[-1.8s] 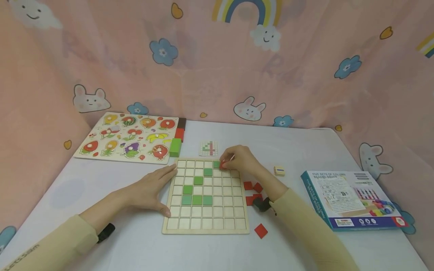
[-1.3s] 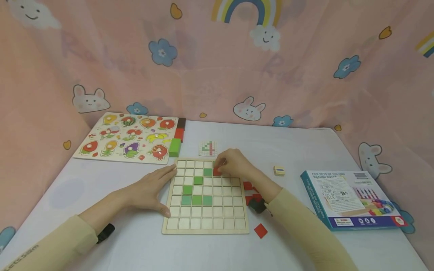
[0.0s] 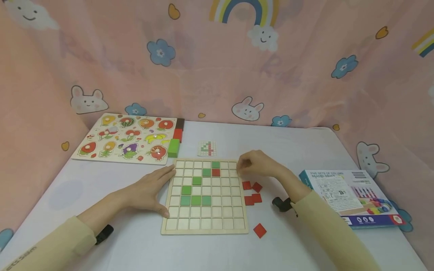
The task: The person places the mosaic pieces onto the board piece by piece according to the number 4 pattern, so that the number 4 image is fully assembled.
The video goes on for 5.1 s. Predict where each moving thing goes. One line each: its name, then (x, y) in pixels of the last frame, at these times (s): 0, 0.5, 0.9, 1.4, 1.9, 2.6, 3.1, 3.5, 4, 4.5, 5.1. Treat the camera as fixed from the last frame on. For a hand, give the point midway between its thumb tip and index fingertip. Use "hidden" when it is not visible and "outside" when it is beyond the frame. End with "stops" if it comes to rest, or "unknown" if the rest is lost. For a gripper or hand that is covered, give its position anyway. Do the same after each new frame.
red square mosaic tile: (247, 185) (247, 185) (247, 185) (247, 182) (230, 175) (216, 180) stops
right hand: (240, 172) (247, 184) (247, 186) (249, 183) (230, 176) (215, 178) (215, 180) (220, 175) (247, 173) (258, 185) (258, 187)

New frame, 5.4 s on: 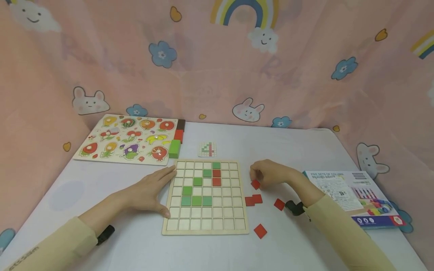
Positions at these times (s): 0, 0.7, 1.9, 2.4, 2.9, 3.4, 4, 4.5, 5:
red square mosaic tile: (256, 184) (238, 180) (217, 190) stops
red square mosaic tile: (250, 201) (250, 201) (250, 201) (250, 201) (250, 201) (250, 199) (248, 191) (225, 190) (217, 200)
right hand: (259, 185) (239, 179) (217, 190) (225, 187) (248, 197) (250, 202) (248, 191) (225, 189) (218, 199)

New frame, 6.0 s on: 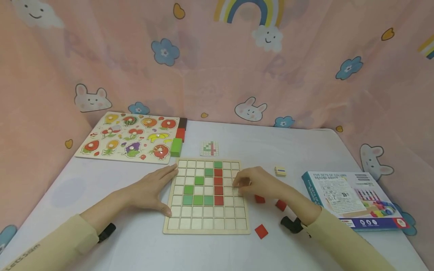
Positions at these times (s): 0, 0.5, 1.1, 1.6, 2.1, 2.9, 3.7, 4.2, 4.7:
red square mosaic tile: (260, 199) (260, 199) (259, 199) (259, 197) (249, 192) (220, 209) stops
right hand: (236, 191) (259, 193) (260, 201) (261, 199) (249, 193) (219, 207) (218, 212) (237, 209) (262, 229)

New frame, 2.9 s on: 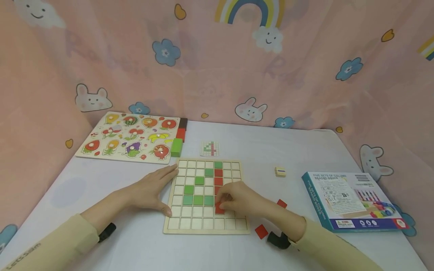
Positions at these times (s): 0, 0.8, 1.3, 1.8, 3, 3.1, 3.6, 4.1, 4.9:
red square mosaic tile: (262, 232) (262, 232) (262, 232) (262, 232) (257, 215) (252, 211) (232, 208) (221, 220) (219, 223)
right hand: (219, 207) (218, 212) (237, 209) (263, 230) (259, 215) (254, 211) (231, 208) (220, 220) (220, 224)

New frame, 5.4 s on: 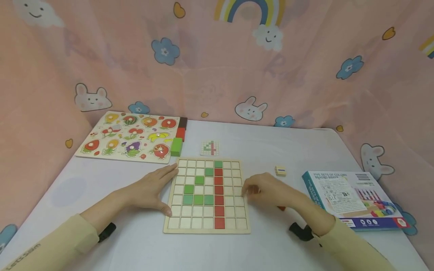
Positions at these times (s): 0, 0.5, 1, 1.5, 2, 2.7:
red square mosaic tile: (281, 208) (281, 208) (275, 200) (271, 197) (247, 190) (229, 199)
right hand: (247, 200) (280, 201) (277, 203) (273, 195) (247, 189) (229, 198)

